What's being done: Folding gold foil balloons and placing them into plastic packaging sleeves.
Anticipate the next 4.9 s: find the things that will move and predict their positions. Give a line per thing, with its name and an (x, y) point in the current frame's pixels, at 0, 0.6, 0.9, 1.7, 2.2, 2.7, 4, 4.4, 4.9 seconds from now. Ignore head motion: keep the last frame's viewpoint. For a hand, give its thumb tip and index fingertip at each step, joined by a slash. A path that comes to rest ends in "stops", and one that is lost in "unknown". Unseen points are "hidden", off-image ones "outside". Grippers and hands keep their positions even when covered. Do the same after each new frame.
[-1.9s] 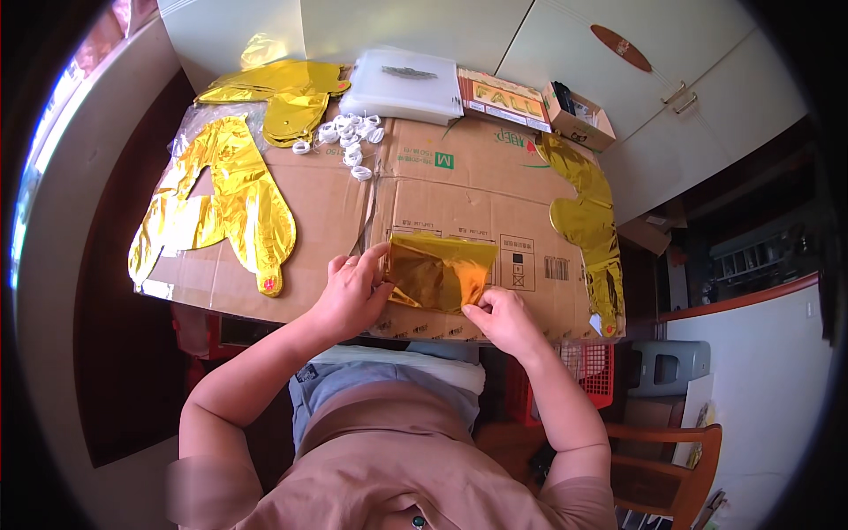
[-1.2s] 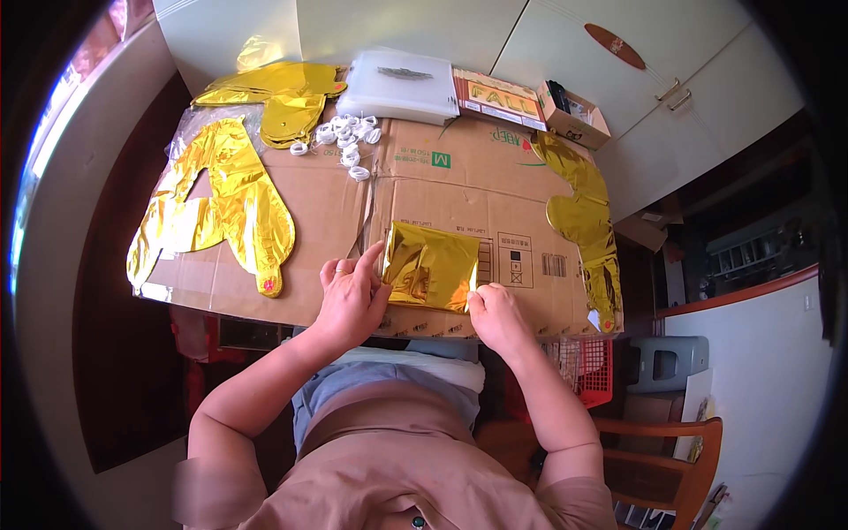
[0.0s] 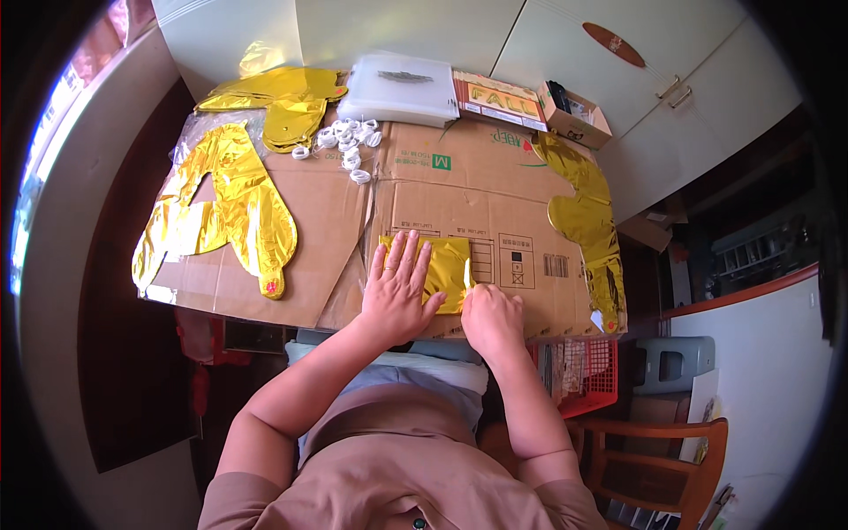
left hand: (442, 293)/(425, 243) (440, 292)/(424, 241) (437, 292)/(426, 244) (432, 293)/(425, 249) (427, 297)/(410, 246) (452, 330)/(441, 268) (428, 293)/(412, 244) (429, 288)/(413, 240) (350, 209)/(351, 179)
right hand: (470, 295)/(475, 301) (476, 285)/(486, 296) (472, 285)/(480, 294) (439, 277)/(451, 237) (434, 281)/(453, 238) (436, 280)/(458, 238) (440, 280)/(468, 239) (443, 273)/(469, 235) (519, 221)/(511, 211)

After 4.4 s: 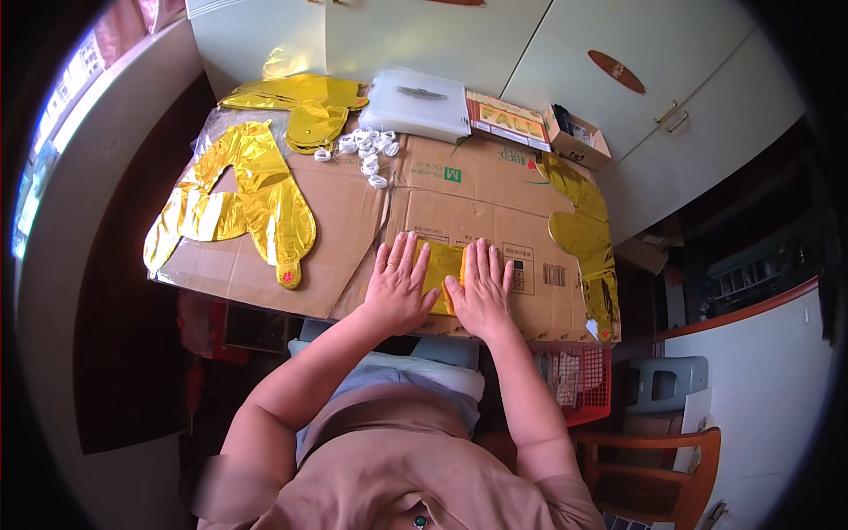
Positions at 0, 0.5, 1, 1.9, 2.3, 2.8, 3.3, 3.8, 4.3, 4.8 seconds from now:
printed backing card with grey reverse: (507, 119) (507, 119) (507, 119) (507, 116) (517, 101) (441, 142) (493, 213) (469, 205) (437, 163) (458, 177)
clear plastic packaging sleeve: (417, 103) (417, 103) (417, 103) (417, 103) (417, 103) (417, 103) (417, 103) (419, 106) (421, 102) (429, 129)
left hand: (435, 291)/(423, 245) (371, 208)/(371, 182) (405, 234)/(410, 215) (434, 168)/(439, 160) (432, 160)/(436, 152) (386, 134)/(398, 143) (380, 125)/(378, 124) (399, 116)/(396, 113) (401, 111)/(397, 113) (415, 142)/(412, 138)
right hand: (449, 278)/(475, 244) (522, 231)/(514, 223) (536, 191)/(538, 194) (517, 136)/(517, 139) (527, 114)/(535, 120) (498, 152)/(497, 152) (524, 219)/(517, 206) (505, 216)/(497, 204) (471, 165)/(462, 161) (483, 190)/(480, 193)

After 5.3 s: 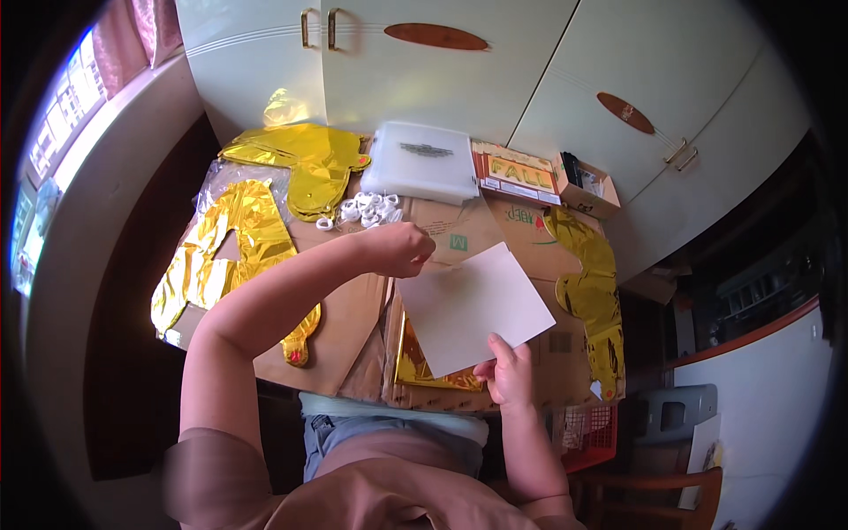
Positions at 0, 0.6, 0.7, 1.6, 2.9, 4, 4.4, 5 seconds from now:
folded gold foil balloon: (424, 366) (424, 366) (424, 366) (424, 366) (424, 366) (410, 412) (488, 352) (499, 315)
printed backing card with grey reverse: (474, 309) (504, 309) (512, 306) (504, 308) stops
clear plastic packaging sleeve: (453, 276) (495, 294) (505, 294) hidden hidden hidden hidden hidden
left hand: (417, 263)/(415, 260) (466, 264)/(464, 261) (476, 263)/(473, 261) (495, 284)/(496, 272) (444, 296)/(442, 282) (393, 416)/(400, 409) (467, 349)/(475, 344) (467, 303)/(460, 263)
right hand: (493, 332)/(485, 329) (514, 334)/(504, 329) (520, 328)/(510, 323) (438, 254)/(442, 256) (517, 351)/(522, 346) (450, 409)/(453, 388) (526, 351)/(519, 329) (526, 307)/(535, 294)

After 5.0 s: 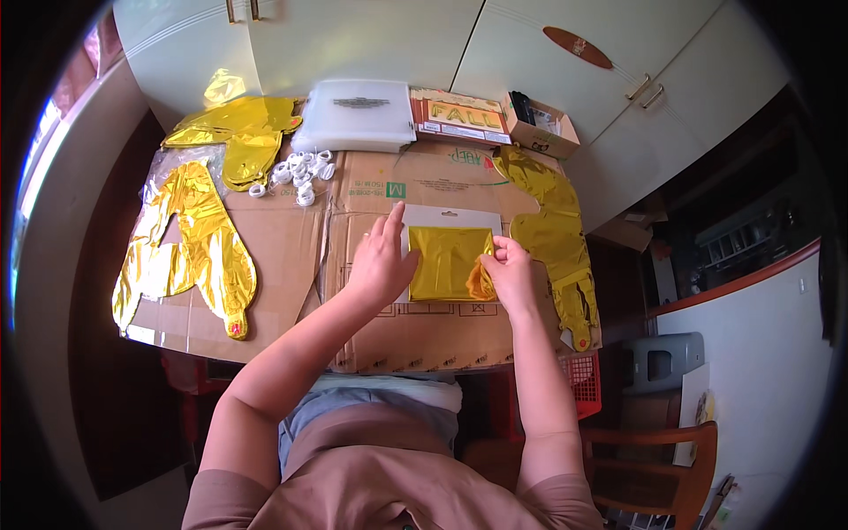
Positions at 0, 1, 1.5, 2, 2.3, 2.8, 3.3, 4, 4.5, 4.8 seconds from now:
folded gold foil balloon: (450, 264) (443, 265) (447, 265) (447, 266) (446, 266) (446, 265) (448, 255) (448, 251) (445, 253) (437, 312)
printed backing card with grey reverse: (449, 254) (449, 254) (449, 254) (449, 254) (449, 254) (449, 254) (449, 254) (449, 254) (445, 254) (429, 315)
left hand: (411, 253)/(400, 211) (418, 251)/(419, 243) (434, 221)/(431, 212) (434, 236)/(437, 224) (438, 227)/(439, 213) (437, 238)/(432, 231) (435, 234)/(432, 228) (426, 238)/(431, 225) (392, 224)/(374, 197) (351, 375)/(355, 376)
right hand: (481, 254)/(491, 239) (468, 259)/(478, 237) (465, 273)/(476, 246) (463, 273)/(474, 244) (462, 272)/(472, 244) (458, 291)/(474, 247) (448, 290)/(458, 249) (467, 271)/(480, 238) (465, 234)/(479, 213) (454, 286)/(465, 257)

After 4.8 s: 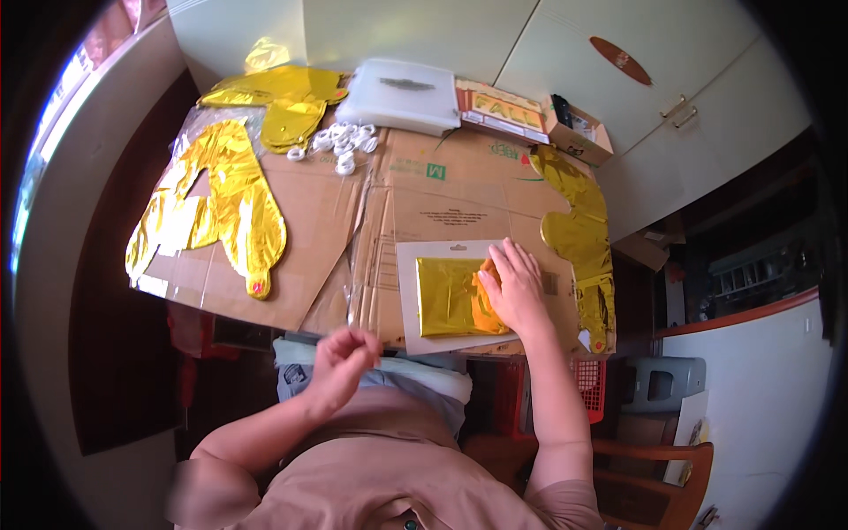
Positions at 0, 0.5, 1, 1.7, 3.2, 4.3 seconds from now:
folded gold foil balloon: (461, 297) (436, 353) (440, 349) (437, 344) (388, 342) (377, 337)
printed backing card with grey reverse: (457, 295) (436, 350) (440, 345) (436, 338) (390, 338) (376, 330)
clear plastic packaging sleeve: (450, 223) (450, 223) (450, 223) (432, 261) (388, 290) (383, 297)
left hand: (372, 347)/(376, 349) (374, 339)/(392, 349) (372, 340)/(396, 346) (401, 327)/(418, 324) (388, 360)/(397, 335) (367, 363)/(369, 349)
right hand: (482, 273)/(495, 246) (451, 388)/(455, 327) (454, 371)/(438, 352) (463, 370)/(439, 348) (402, 368)/(385, 347) (405, 388)/(399, 381)

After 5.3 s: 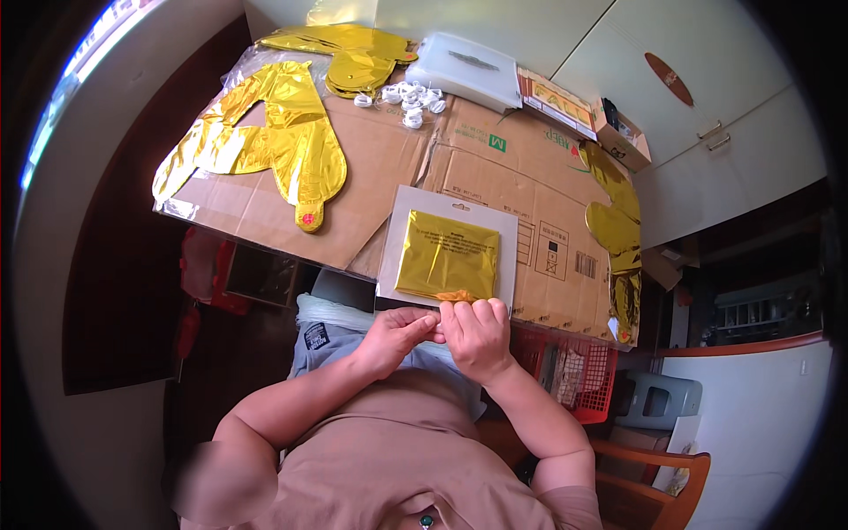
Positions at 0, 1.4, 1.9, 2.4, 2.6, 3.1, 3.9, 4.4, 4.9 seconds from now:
folded gold foil balloon: (448, 258) (461, 248) (462, 251) (472, 240) stops
printed backing card with grey reverse: (448, 252) (460, 242) (460, 245) (471, 235) stops
clear plastic packaging sleeve: (448, 249) (460, 244) (460, 247) (472, 238) stops
left hand: (431, 315)/(444, 319) (434, 287)/(438, 227) unknown
right hand: (448, 320)/(448, 306) (471, 310)/(480, 289) (475, 310)/(478, 279) (486, 241)/(504, 203) (467, 256)/(491, 215) (471, 294)/(491, 243) (475, 319)/(488, 276) (475, 312)/(490, 270) (481, 305)/(497, 267)

